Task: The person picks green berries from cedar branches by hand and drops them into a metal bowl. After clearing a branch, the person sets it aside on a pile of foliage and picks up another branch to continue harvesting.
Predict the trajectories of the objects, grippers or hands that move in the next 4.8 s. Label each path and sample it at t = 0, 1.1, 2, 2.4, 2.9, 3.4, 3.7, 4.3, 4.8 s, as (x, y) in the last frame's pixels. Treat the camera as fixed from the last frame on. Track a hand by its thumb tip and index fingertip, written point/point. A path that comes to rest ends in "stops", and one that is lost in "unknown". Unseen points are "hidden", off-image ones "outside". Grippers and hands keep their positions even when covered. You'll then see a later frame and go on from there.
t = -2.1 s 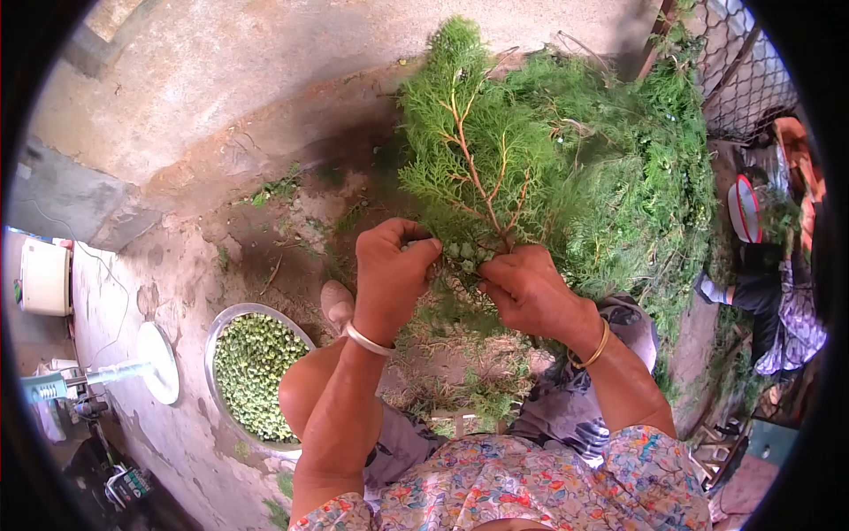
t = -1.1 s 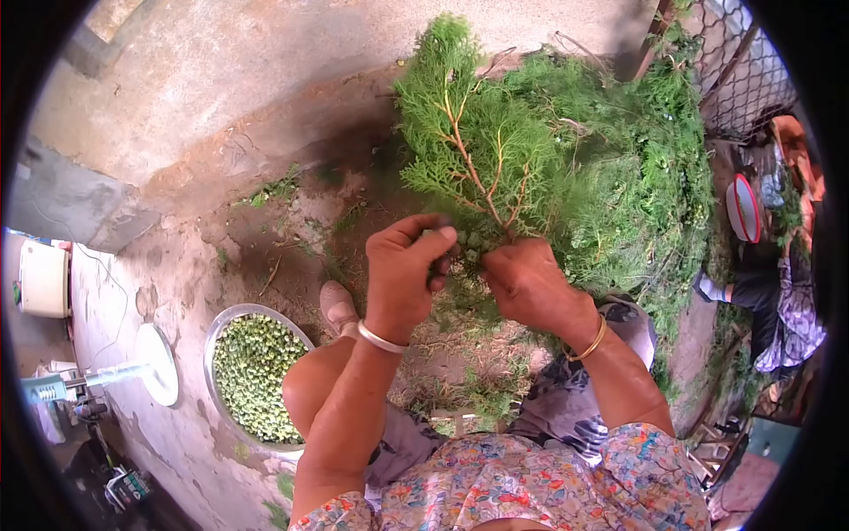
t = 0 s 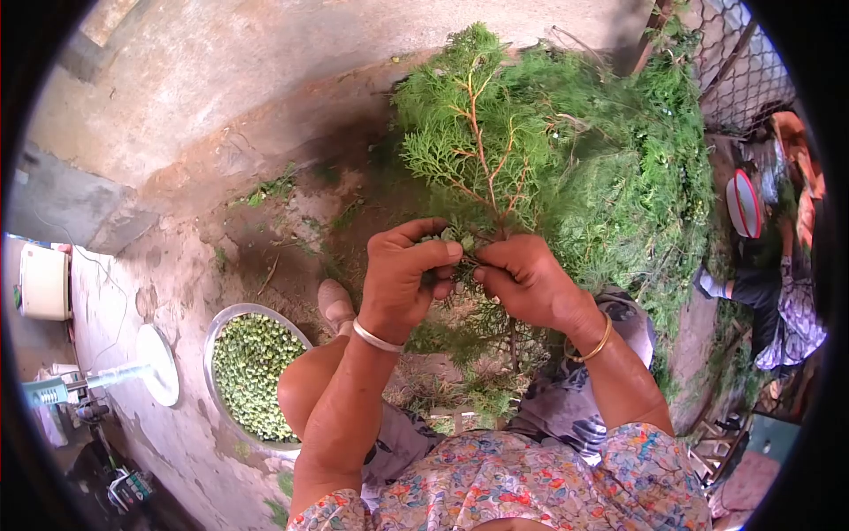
green cedar branch: (488, 199) (481, 201) (525, 191) (497, 198) (500, 198) (510, 214) (520, 214) (469, 227) (465, 202)
handful of green berries: (451, 242) (436, 247) (384, 253) (451, 254) (302, 239) hidden hidden hidden hidden
left hand: (455, 244)/(449, 224) (460, 241)/(449, 237) (374, 215)/(395, 226) (479, 259)/(471, 234) (288, 203)/(296, 198) (195, 341)/(183, 350) (203, 349)/(190, 347) (412, 245)/(405, 219) (459, 275)/(454, 252)
right hand: (481, 275)/(492, 275) (480, 279)/(494, 279) (507, 252)/(529, 258) (492, 272)/(505, 273) (490, 268)/(507, 270) (488, 277)/(512, 279) (492, 275)/(510, 275) (468, 283)/(476, 280) (487, 274)/(472, 265)

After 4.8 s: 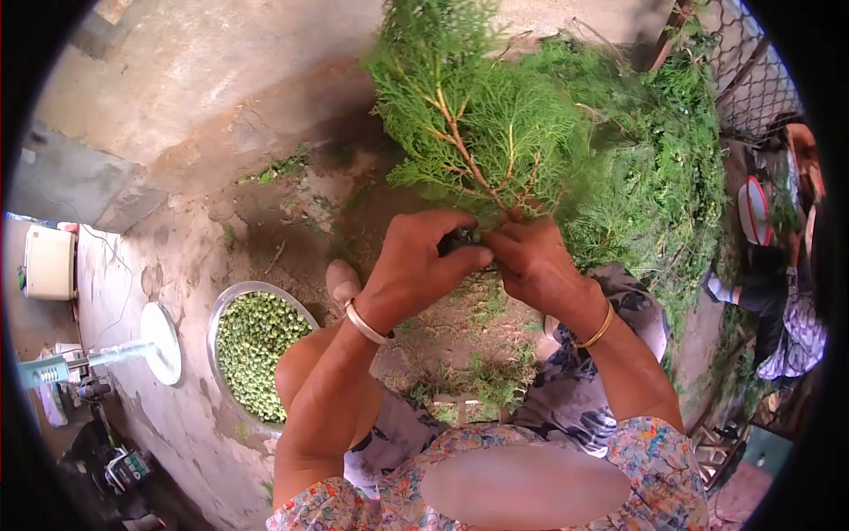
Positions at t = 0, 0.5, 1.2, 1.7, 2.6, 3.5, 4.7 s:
green cedar branch: (484, 179) (488, 182) (534, 184) (534, 184) (510, 194) (503, 201) (509, 203)
handful of green berries: (460, 239) (438, 222) (406, 198) hidden hidden hidden hidden
left hand: (476, 252)/(472, 229) (462, 218)/(448, 212) (375, 166)/(394, 180) (493, 231)/(482, 228) (483, 236)/(492, 214) (499, 242)/(498, 221) (438, 206)/(439, 201)
right hand: (503, 254)/(489, 244) (501, 260)/(494, 252) (519, 242)/(533, 241) (522, 238)/(533, 241) (506, 238)/(527, 250) (509, 240)/(532, 255) (521, 236)/(539, 245)

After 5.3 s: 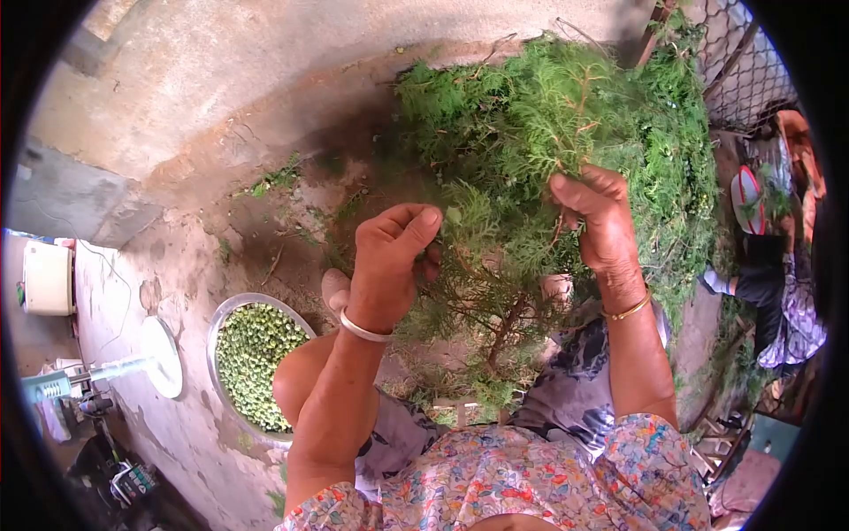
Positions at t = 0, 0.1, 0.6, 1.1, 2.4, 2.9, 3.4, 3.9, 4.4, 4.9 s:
green cedar branch: (524, 226) (522, 228) (518, 212) (494, 240) (524, 259) (534, 373) (522, 349) (539, 362) (550, 351) (555, 352)
handful of green berries: hidden hidden (463, 251) hidden (173, 305) hidden hidden hidden hidden hidden
left hand: (434, 214)/(440, 217) (444, 219)/(448, 219) (470, 218)/(469, 211) (476, 230)/(470, 223) (163, 300)/(164, 275) (202, 402)/(193, 389) (323, 470)/(318, 467) (348, 464)/(346, 460) (245, 302)/(240, 298) (513, 346)/(506, 335)
right hand: (557, 179)/(563, 190) (547, 182)/(556, 194) (483, 265)/(486, 228) (480, 263)/(473, 251) (579, 219)/(573, 190) (579, 360)/(602, 292) (579, 327)/(599, 294) (582, 320)/(597, 292) (589, 327)/(607, 312) (596, 348)/(601, 301)

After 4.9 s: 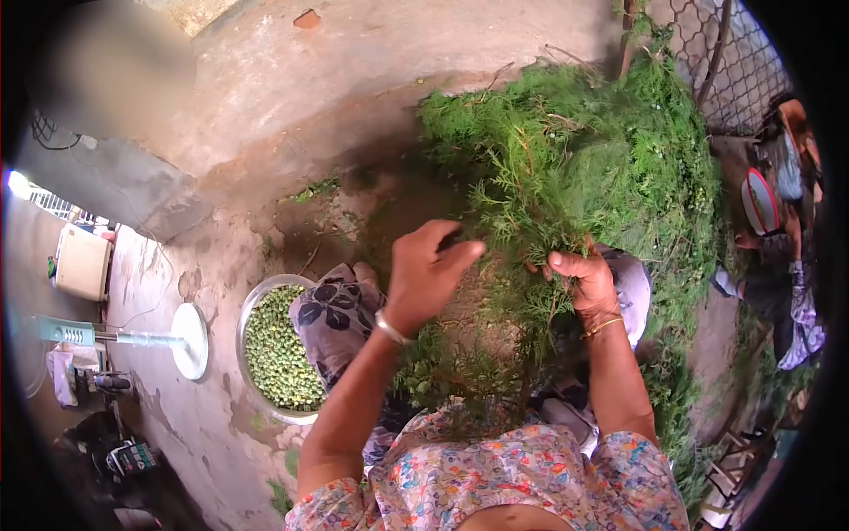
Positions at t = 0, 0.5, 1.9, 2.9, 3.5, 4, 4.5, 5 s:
green cedar branch: (517, 272) (521, 279) (511, 281) (473, 326) (463, 349) (472, 351) (469, 364) (467, 360)
handful of green berries: hidden hidden hidden hidden hidden (477, 321) (457, 332) (401, 356)
left hand: (469, 244)/(464, 238) (496, 226)/(489, 233) (458, 306)/(461, 301) (432, 331)/(437, 330) (438, 340)/(446, 331) (447, 356)/(429, 322) (456, 343)/(447, 330) (384, 333)/(400, 335)
right hand: (548, 261)/(557, 234) (528, 263)/(530, 242) (550, 212)/(551, 216) (510, 285)/(548, 240) (482, 330)/(477, 328) (480, 346)/(490, 355) (477, 362)/(480, 364) (480, 361)/(479, 367)

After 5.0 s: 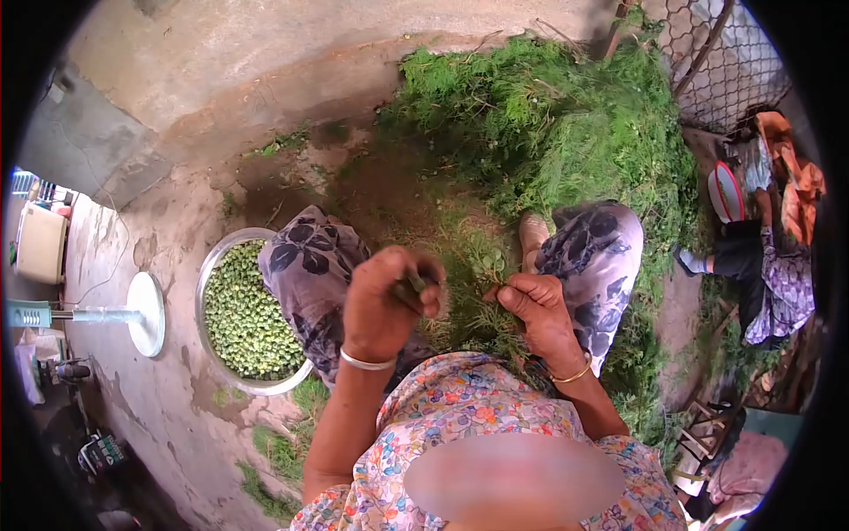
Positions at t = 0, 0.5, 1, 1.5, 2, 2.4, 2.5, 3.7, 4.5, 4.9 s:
green cedar branch: (480, 292) (473, 300) (471, 314) (467, 320) (500, 301) (485, 294) (481, 295) (506, 281) (507, 298) (503, 301)
handful of green berries: (417, 283) (435, 288) (451, 293) (427, 289) (279, 273) hidden hidden hidden hidden hidden
left hand: (398, 255)/(415, 259) (434, 266)/(437, 265) (450, 288)/(464, 286) (451, 302)/(455, 295) (264, 265)/(276, 246) (196, 289)/(164, 275) (191, 280)/(167, 270) (545, 329)/(549, 308) (453, 266)/(456, 251) (475, 274)/(460, 255)
right hand: (496, 291)/(491, 300) (481, 306)/(485, 312) (476, 319)/(482, 328) (470, 327)/(482, 334) (533, 286)/(523, 304) (532, 279)/(521, 297) (526, 281)/(519, 297) (510, 325)/(504, 307) (528, 280)/(495, 297) (525, 287)/(500, 326)

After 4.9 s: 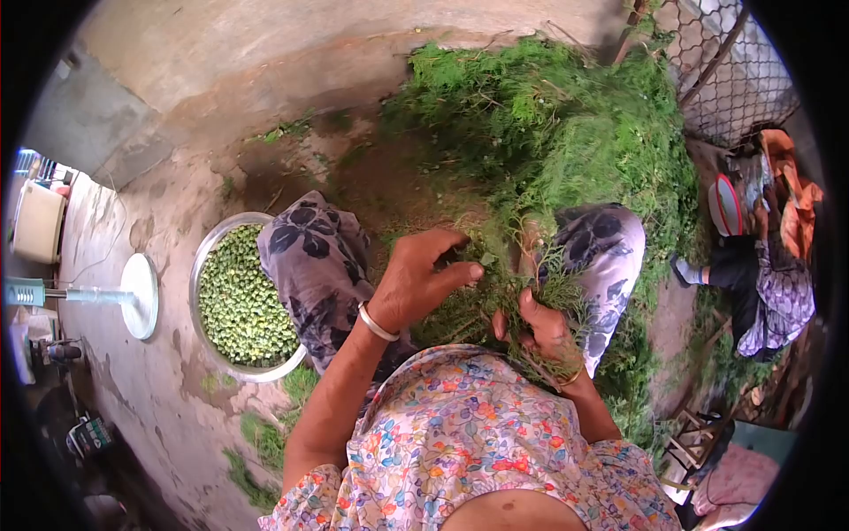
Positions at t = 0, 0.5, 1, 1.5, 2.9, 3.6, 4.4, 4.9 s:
green cedar branch: (504, 295) (505, 302) (502, 298) (504, 296) (509, 294) (520, 302) (519, 304) (516, 309)
left hand: (478, 267)/(463, 246) (477, 275)/(470, 268) (461, 269)/(459, 268) (435, 254)/(448, 247) (442, 248)/(447, 252) (498, 279)/(499, 296) (492, 283)/(498, 294) (489, 293)/(487, 291)
right hand: (528, 281)/(500, 320) (519, 281)/(500, 321) (496, 299)/(491, 290) (522, 305)/(515, 335) (527, 297)/(520, 327) (531, 303)/(516, 326) (525, 301)/(510, 314) (518, 305)/(514, 305)

